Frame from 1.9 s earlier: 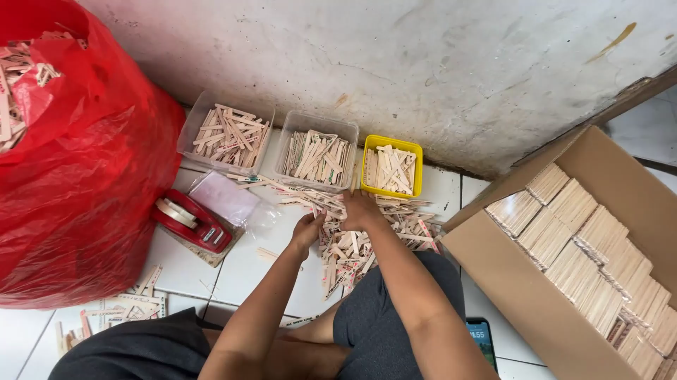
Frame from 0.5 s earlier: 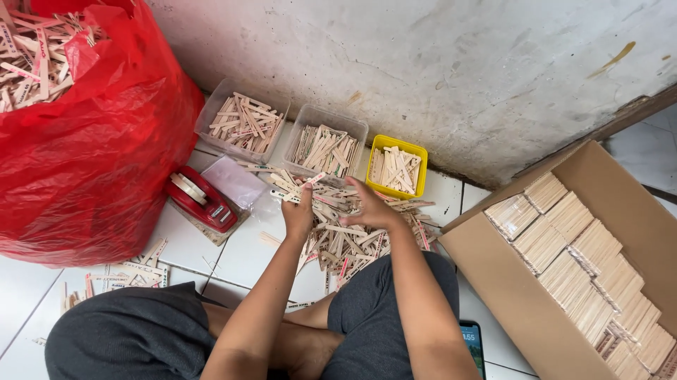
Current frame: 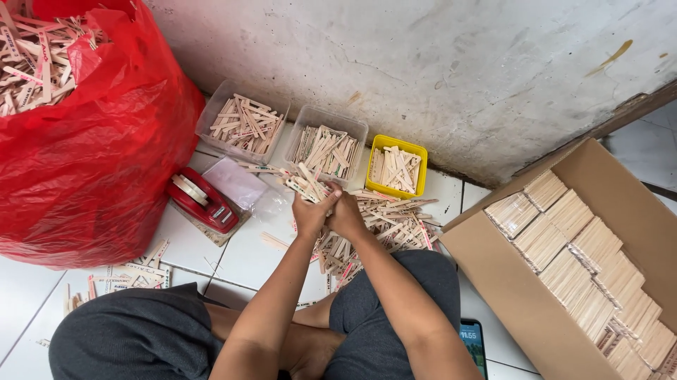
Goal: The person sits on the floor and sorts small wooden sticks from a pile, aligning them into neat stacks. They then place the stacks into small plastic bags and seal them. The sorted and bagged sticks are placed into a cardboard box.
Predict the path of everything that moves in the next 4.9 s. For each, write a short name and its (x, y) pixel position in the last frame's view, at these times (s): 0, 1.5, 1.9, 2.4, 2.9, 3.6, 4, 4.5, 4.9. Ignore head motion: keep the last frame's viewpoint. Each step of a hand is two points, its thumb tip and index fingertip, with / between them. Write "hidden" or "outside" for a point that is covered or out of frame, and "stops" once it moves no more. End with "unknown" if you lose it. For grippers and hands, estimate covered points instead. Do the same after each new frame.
bundle of wooden sticks: (311, 188) (270, 190) (260, 190) (215, 182) (197, 206) (263, 209) (268, 207) (278, 212) (285, 213)
pile of loose wooden sticks: (368, 230) (368, 230) (368, 230) (344, 228) (368, 223) (380, 222) stops
left hand: (343, 192)/(317, 183) (284, 184)/(274, 182) (268, 178)/(254, 180) (229, 167)/(223, 173) (203, 186)/(198, 191) (288, 207)/(276, 211) (281, 200)/(271, 204) (288, 218)/(280, 216) (298, 219)/(290, 217)
right hand: (321, 219)/(324, 184) (294, 231)/(296, 199) (309, 229)/(302, 195) (332, 213)/(344, 187) (316, 232)/(304, 218) (272, 244)/(276, 215) (280, 239)/(271, 191) (261, 220)/(265, 196) (263, 216)/(272, 187)

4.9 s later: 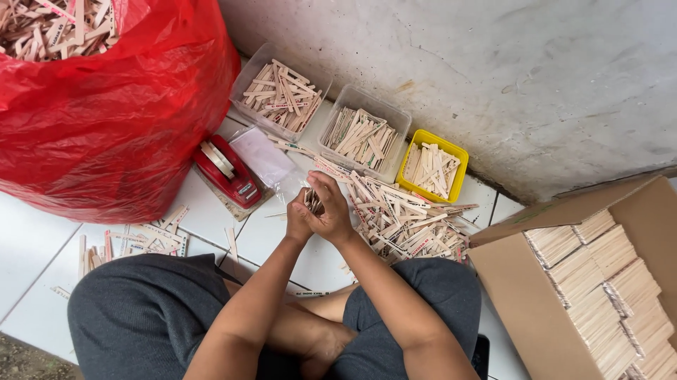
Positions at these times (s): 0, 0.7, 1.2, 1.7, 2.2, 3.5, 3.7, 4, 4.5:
bundle of wooden sticks: (313, 201) (304, 209) (301, 203) (242, 163) (218, 177) (288, 203) (276, 196) (252, 187) (290, 201)
left hand: (322, 206)/(314, 203) (320, 208)/(310, 200) (318, 208)/(306, 192) (257, 142)/(244, 139) (231, 151)/(221, 151) (312, 188)/(294, 184) (286, 174)/(279, 178) (255, 159)/(251, 168) (309, 187)/(292, 182)
right hand: (293, 204)/(309, 176) (289, 215)/(293, 202) (291, 212)/(296, 184) (251, 246)/(254, 236) (291, 231)/(290, 228) (293, 205)/(298, 200) (308, 197)/(304, 189) (281, 225)/(278, 225) (306, 201)/(302, 198)

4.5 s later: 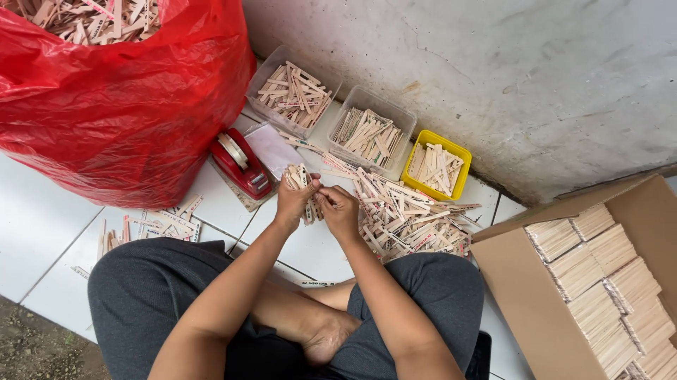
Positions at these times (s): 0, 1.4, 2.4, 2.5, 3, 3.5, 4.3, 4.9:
bundle of wooden sticks: (304, 192) (293, 174) (295, 186) (300, 187) (323, 197) stops
left hand: (322, 179)/(305, 175) (309, 163)/(298, 165) (307, 167)/(292, 165) (318, 177)/(296, 168) (333, 199)/(325, 191) (331, 204)/(323, 190) (336, 209)/(327, 193) (335, 201)/(328, 194)
right hand: (318, 192)/(315, 189) (325, 223)/(331, 218) (304, 217)/(315, 184) (306, 222)/(312, 185) (302, 213)/(315, 179) (304, 201)/(328, 177) stops

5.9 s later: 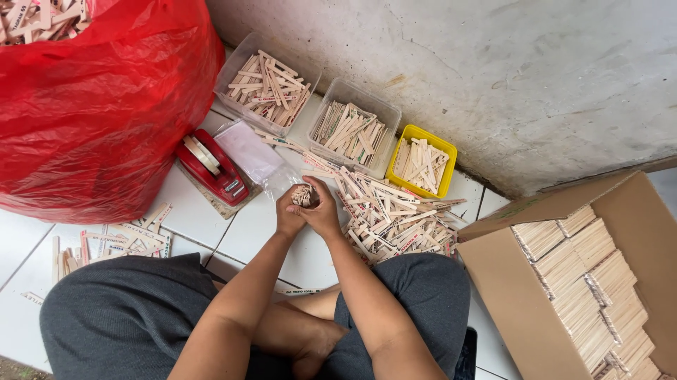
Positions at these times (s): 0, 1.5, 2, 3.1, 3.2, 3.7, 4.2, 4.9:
bundle of wooden sticks: (304, 195) (307, 194) (312, 190) (322, 193) (322, 191) (320, 188) (320, 186) (314, 194)
left hand: (317, 202)/(310, 190) (316, 202)/(308, 191) (321, 203)/(317, 191) (322, 183)/(317, 177) (321, 179)/(316, 174) (313, 170)/(312, 168) (309, 175)/(303, 169) (294, 170)/(300, 166)
right hand: (284, 209)/(303, 177) (286, 206)/(302, 179) (290, 200)/(301, 184) (307, 202)/(318, 175) (305, 196)/(315, 169) (305, 189)/(311, 171) (305, 185)/(313, 171) (303, 195)/(308, 181)

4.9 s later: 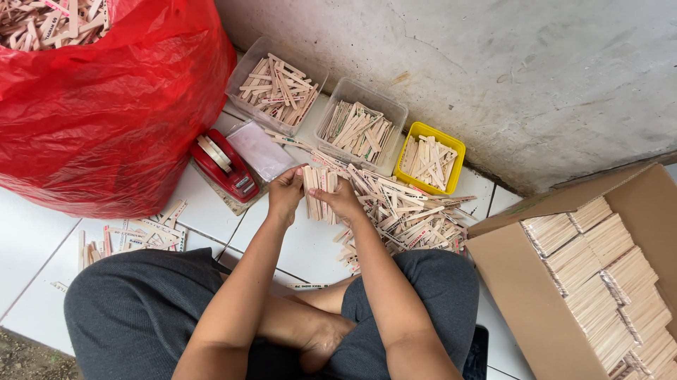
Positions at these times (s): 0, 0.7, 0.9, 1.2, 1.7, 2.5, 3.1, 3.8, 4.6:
bundle of wooden sticks: (320, 191) (320, 185) (329, 181) (325, 184) (328, 188) (334, 187) (326, 190) (320, 190) (327, 185)
small stack of wooden sticks: hidden hidden (298, 184) (303, 182) (313, 182) (312, 185) (310, 183) (297, 184) (304, 188)
left hand: (301, 169)/(306, 164) (297, 170)/(299, 159) (288, 167)/(289, 157) (302, 168)/(303, 159) (319, 172)/(312, 159) (319, 175)/(310, 161) (316, 173)/(311, 162) (292, 171)/(298, 157) (301, 173)/(311, 155)

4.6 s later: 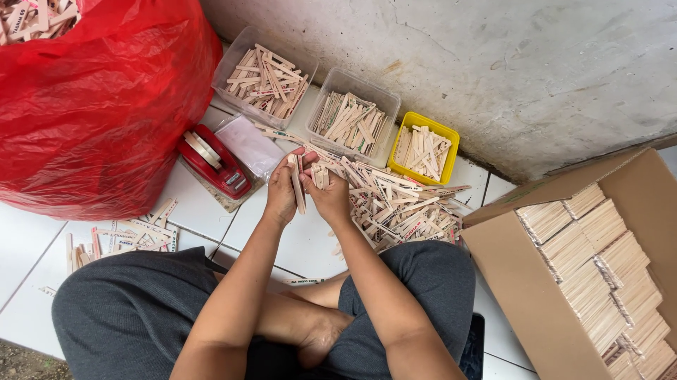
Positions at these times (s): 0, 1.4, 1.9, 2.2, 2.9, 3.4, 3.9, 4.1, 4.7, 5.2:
bundle of wooden sticks: (320, 179) (332, 173) (338, 174) (341, 178) (340, 181) (343, 184) (324, 199) (322, 197) (317, 192) (325, 181)
small stack of wooden sticks: (297, 183) (303, 188) (306, 187) (313, 189) (307, 193) (312, 197) (298, 181) (297, 179) (292, 175) (302, 175)
left hand: (294, 167)/(304, 149) (300, 169)/(308, 157) (310, 168)/(309, 156) (316, 170)/(313, 158) (323, 179)/(319, 161) (327, 188)/(325, 165) (303, 168)/(292, 149) (299, 164)/(289, 149) (290, 161)/(299, 166) (327, 184)/(316, 176)
right hand: (298, 174)/(303, 172) (316, 178)/(318, 166) (323, 175)/(323, 161) (321, 173)/(327, 166) (319, 174)/(326, 165) (319, 177)/(330, 172) (295, 194)/(308, 188) (294, 193)/(308, 187) (289, 197)/(305, 192) (299, 203)/(313, 173)

